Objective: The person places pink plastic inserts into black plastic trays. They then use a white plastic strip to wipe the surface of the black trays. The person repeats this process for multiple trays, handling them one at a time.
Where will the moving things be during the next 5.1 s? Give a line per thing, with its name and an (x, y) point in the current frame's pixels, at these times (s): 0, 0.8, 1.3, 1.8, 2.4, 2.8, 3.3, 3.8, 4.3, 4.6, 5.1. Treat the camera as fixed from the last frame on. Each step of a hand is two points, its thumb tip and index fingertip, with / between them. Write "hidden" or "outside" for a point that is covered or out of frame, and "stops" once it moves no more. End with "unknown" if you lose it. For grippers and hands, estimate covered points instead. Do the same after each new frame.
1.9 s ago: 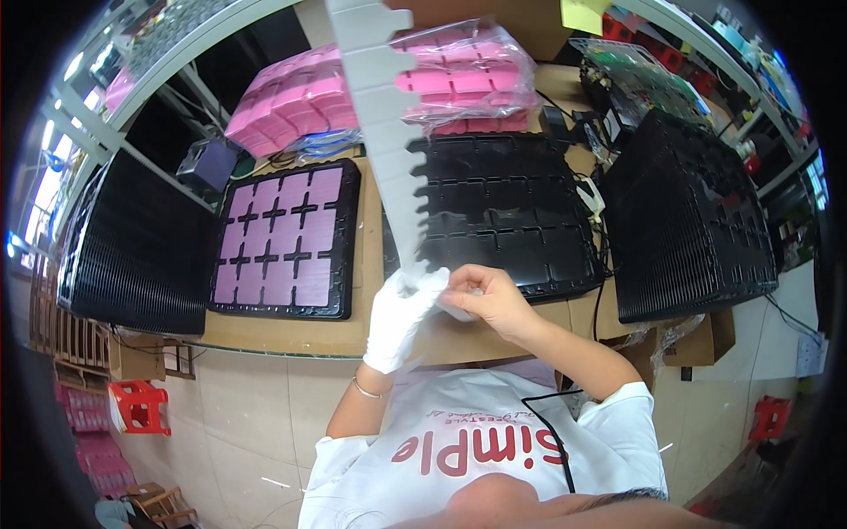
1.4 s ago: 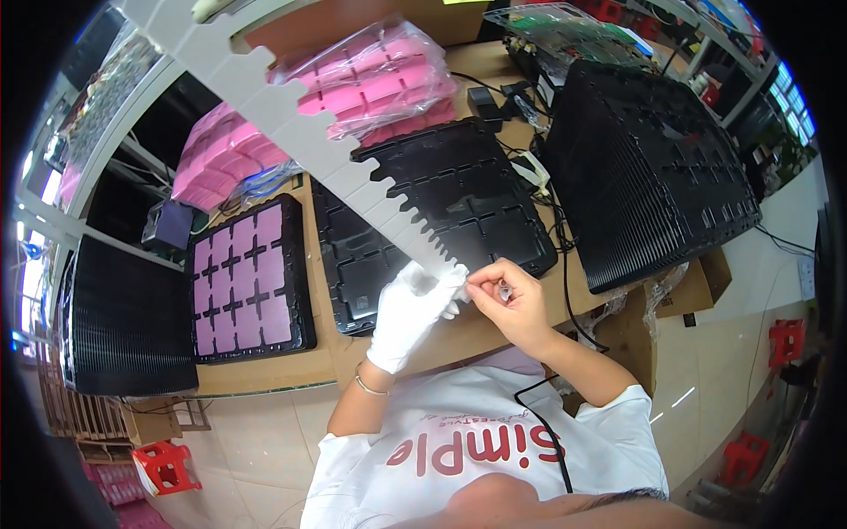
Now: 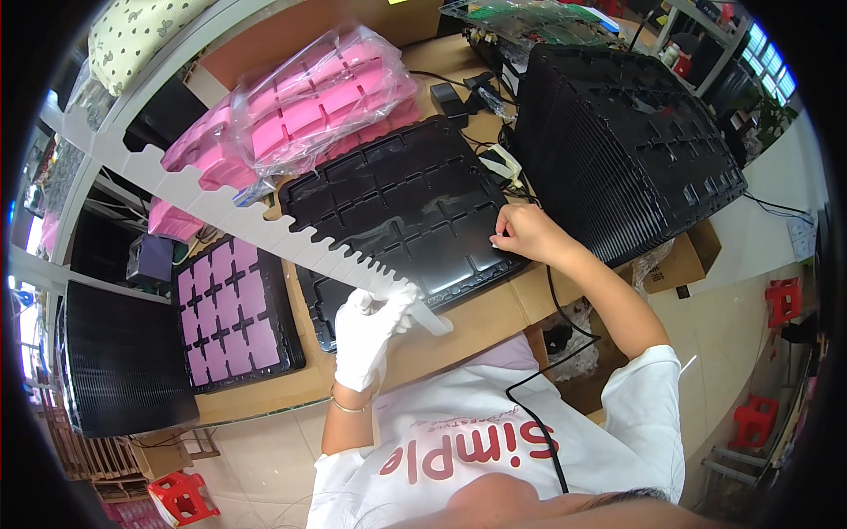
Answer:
long white notched tape strip: (271, 234) (229, 390) (193, 367) (166, 400) (138, 262) stops
pink slotted insert sheet: hidden hidden hidden hidden hidden (316, 94) (306, 96) (306, 113) (358, 165) (385, 210) (389, 223)
small white tape piece: (495, 241) (496, 237) (495, 237) (628, 339) hidden hidden hidden hidden hidden hidden hidden
left hand: (408, 294)/(396, 297) (392, 390)/(389, 382) (351, 401)/(343, 395) (343, 414)/(341, 411) (296, 422)/(289, 417) (320, 183)/(311, 160) (363, 149)/(355, 137) (238, 165)/(275, 152) (292, 231)/(286, 224) (335, 297)/(297, 278) (319, 293)/(297, 287)
right hand: (496, 237)/(503, 231) (498, 234)/(505, 228) (500, 240)/(504, 234) (626, 331)/(628, 333) (620, 347)/(627, 347) (341, 105)/(339, 98) (328, 85)/(329, 77) (372, 67)/(382, 78) (453, 143)/(454, 137) (494, 210)/(500, 190) (500, 219)/(508, 206)

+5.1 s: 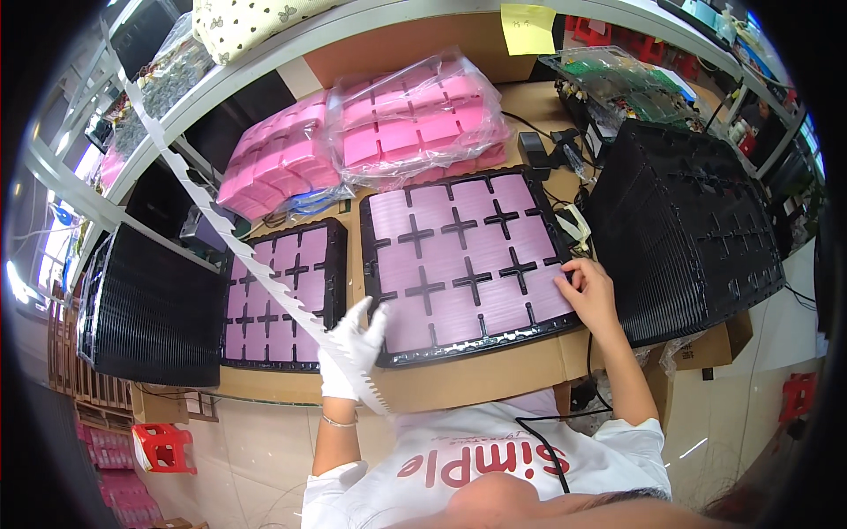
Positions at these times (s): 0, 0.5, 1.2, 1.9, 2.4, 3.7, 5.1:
long white notched tape strip: (238, 247) (238, 247) (238, 247) (238, 247) (238, 247) (238, 247) (298, 244)
pink slotted insert sheet: (463, 258) (465, 255) (467, 255) (469, 258) (448, 248) (273, 294) (276, 291)
black plastic tray: (466, 262) (466, 262) (466, 262) (466, 262) (451, 251) (276, 298) (279, 295)
left hand: (382, 307)/(361, 296) (388, 179)/(379, 186) (403, 218)/(392, 204) (388, 343)/(386, 334) (395, 312)/(384, 305) (350, 332)/(341, 304) (377, 329)/(388, 317)
right hand: (563, 277)/(572, 266) (535, 215)/(536, 205) (514, 198)/(515, 182) (572, 327)/(565, 306) (580, 301)/(587, 264) (540, 324)/(537, 289) (417, 362)/(417, 354)

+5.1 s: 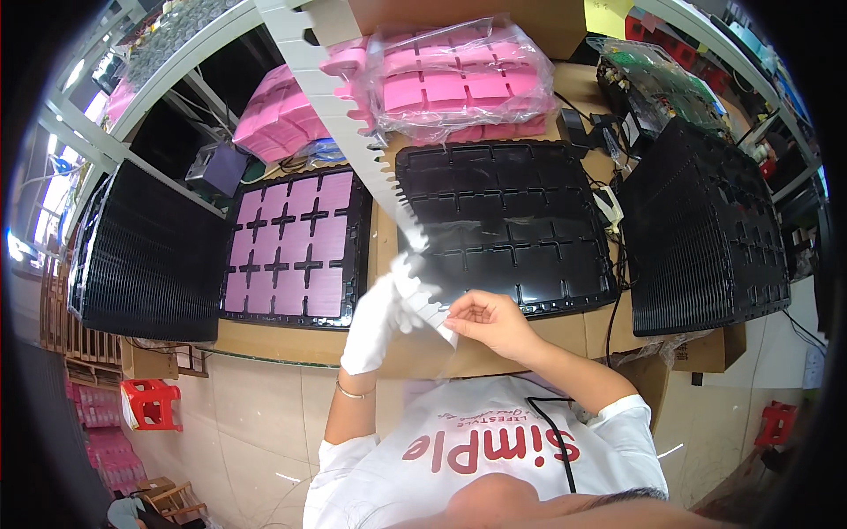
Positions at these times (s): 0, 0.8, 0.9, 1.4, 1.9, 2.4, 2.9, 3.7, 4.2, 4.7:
long white notched tape strip: (373, 169) (369, 150) (335, 160) (442, 144) (431, 151) (416, 151) (370, 159) (324, 174) (316, 172) (327, 168)
left hand: (411, 286)/(421, 274) (335, 281)/(333, 278) (382, 292)/(382, 291) (408, 296)/(405, 293) (415, 295)/(410, 291) (437, 268)/(439, 267) (464, 264)/(466, 263) (450, 257)/(452, 262) (448, 259)/(448, 265) (442, 267)/(441, 268)
right hand: (449, 325)/(448, 317) (447, 167)/(448, 165) (424, 168)/(426, 165) (426, 168)/(429, 166) (421, 177)/(424, 173) (487, 233)/(484, 241) (490, 286)/(492, 282) (555, 164)/(561, 162) (556, 163)/(561, 160) (560, 178)/(551, 178)

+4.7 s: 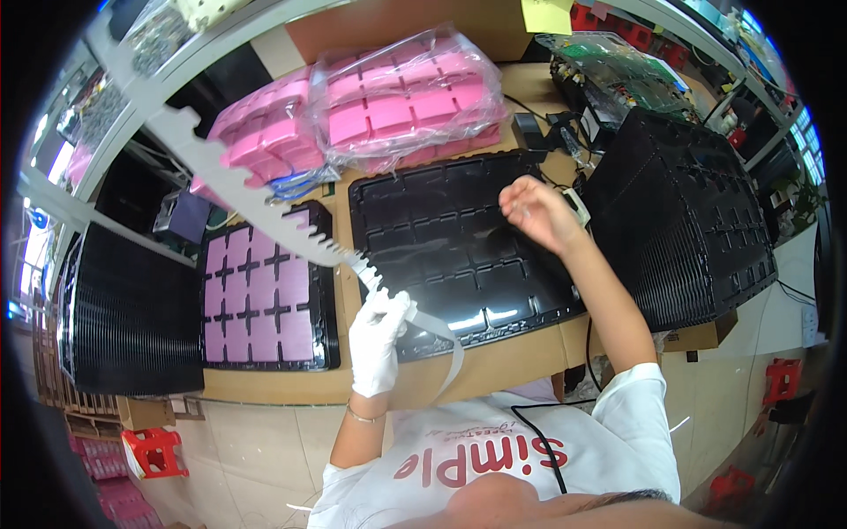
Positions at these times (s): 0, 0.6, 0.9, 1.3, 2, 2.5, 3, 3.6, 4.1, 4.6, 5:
long white notched tape strip: (271, 222) (344, 230) (269, 248) (332, 234) (323, 228) (325, 233) (322, 244) (333, 242) (340, 236) (336, 241) (307, 248)
small white tape piece: hidden hidden (404, 327) (407, 327) (433, 322) (399, 327) (401, 327) hidden hidden hidden hidden
left hand: (405, 300)/(405, 301) (360, 344)/(366, 341) (336, 351)/(341, 352) (345, 351)/(350, 351) (383, 335)/(382, 323) (340, 354)/(342, 357) (345, 355)/(345, 354) (347, 356)/(348, 358) (391, 344)/(388, 339) (462, 315)/(461, 312) (447, 305)/(448, 305)
right hand: (519, 191)/(509, 192) (403, 364)/(403, 360) (405, 322)/(409, 315) (407, 321)/(415, 313) (436, 316)/(434, 316) (402, 324)/(406, 317) (402, 324)/(406, 313) (409, 336)/(412, 329) (434, 328)/(425, 330) (496, 348)/(500, 344) (561, 290)/(565, 288)

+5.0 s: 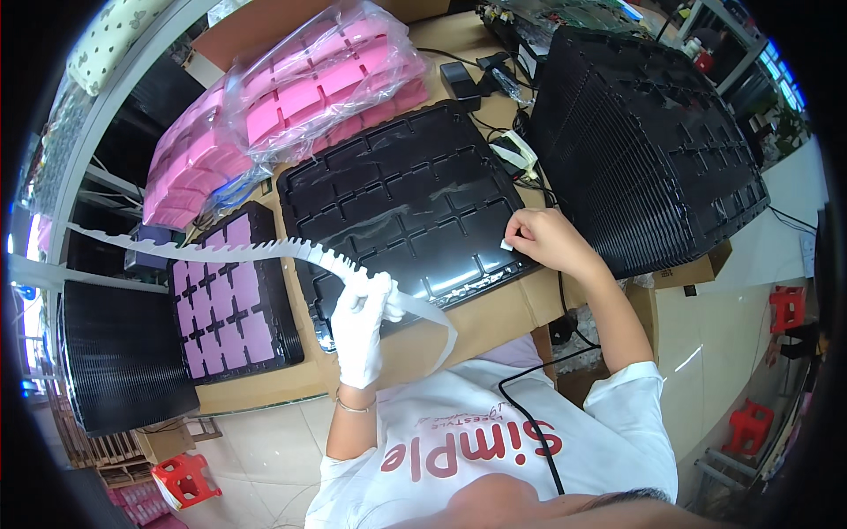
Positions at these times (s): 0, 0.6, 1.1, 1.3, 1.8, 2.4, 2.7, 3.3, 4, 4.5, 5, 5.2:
long white notched tape strip: (251, 253) (237, 256) (217, 292) (216, 294) (137, 270) stops
pink slotted insert sheet: hidden hidden hidden hidden hidden (307, 77) (298, 79) (321, 108) (390, 213) (390, 212) (398, 208) (399, 208)
small white tape piece: (507, 245) (505, 242) (555, 288) (621, 339) hidden hidden hidden hidden hidden hidden hidden hidden
left hand: (381, 282)/(385, 282) (382, 288)/(385, 287) (397, 346)/(385, 342) (394, 397)/(386, 387) (274, 306)/(267, 305) (359, 141)/(347, 122) (333, 117)/(340, 115) (254, 166)/(266, 166) (339, 300)/(335, 318) (306, 275)/(294, 301) (304, 156)/(299, 159) (326, 190)/(316, 180)
right hand: (513, 242)/(518, 239) (510, 240)/(519, 233) (564, 290)/(572, 289) (625, 337)/(629, 334) (659, 347)/(676, 346) (356, 89)/(357, 84) (327, 49)/(333, 46) (397, 88)/(395, 88) (495, 220)/(506, 185) (505, 208)/(515, 179) (443, 127)/(443, 114) (461, 131)/(456, 124)

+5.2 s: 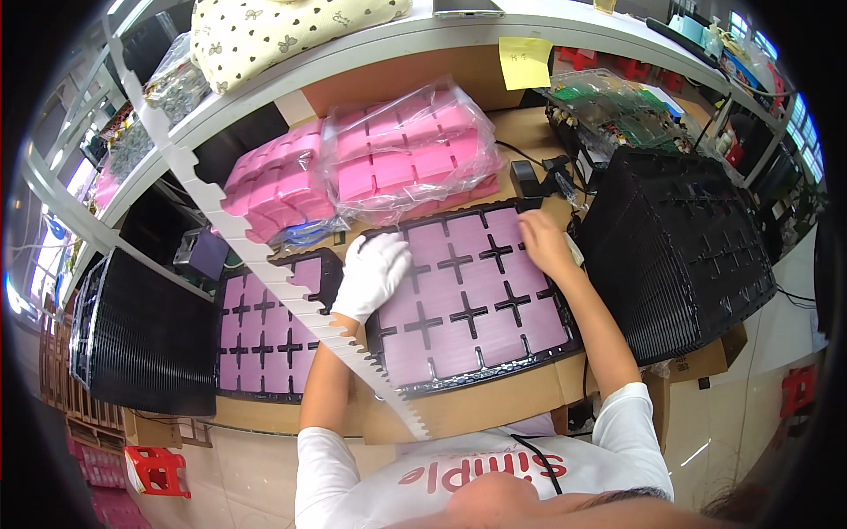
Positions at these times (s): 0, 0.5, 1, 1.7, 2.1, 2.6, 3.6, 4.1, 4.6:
long white notched tape strip: (265, 264) (265, 264) (265, 264) (265, 264) (265, 264) (265, 264) (287, 344) (303, 305) (214, 308)
pink slotted insert sheet: (463, 286) (461, 287) (463, 290) (363, 289) (268, 320) (264, 324) stops
black plastic tray: (464, 290) (464, 290) (464, 290) (361, 302) (268, 329) stops
left hand: (402, 256)/(393, 245) (398, 277)/(389, 265) (396, 387)/(396, 370) (289, 349)/(280, 339) (209, 363)/(199, 363) (344, 364)/(335, 337) (336, 360)/(374, 356) (399, 367)/(404, 361) (370, 349)/(374, 344)
right hand: (524, 227)/(521, 220) (519, 246)/(523, 243) (556, 351)/(549, 329) (595, 314)/(593, 283) (587, 319)/(580, 294) (530, 342)/(523, 313) (421, 400)/(420, 396) (418, 379)/(420, 374) (391, 249)/(393, 246)

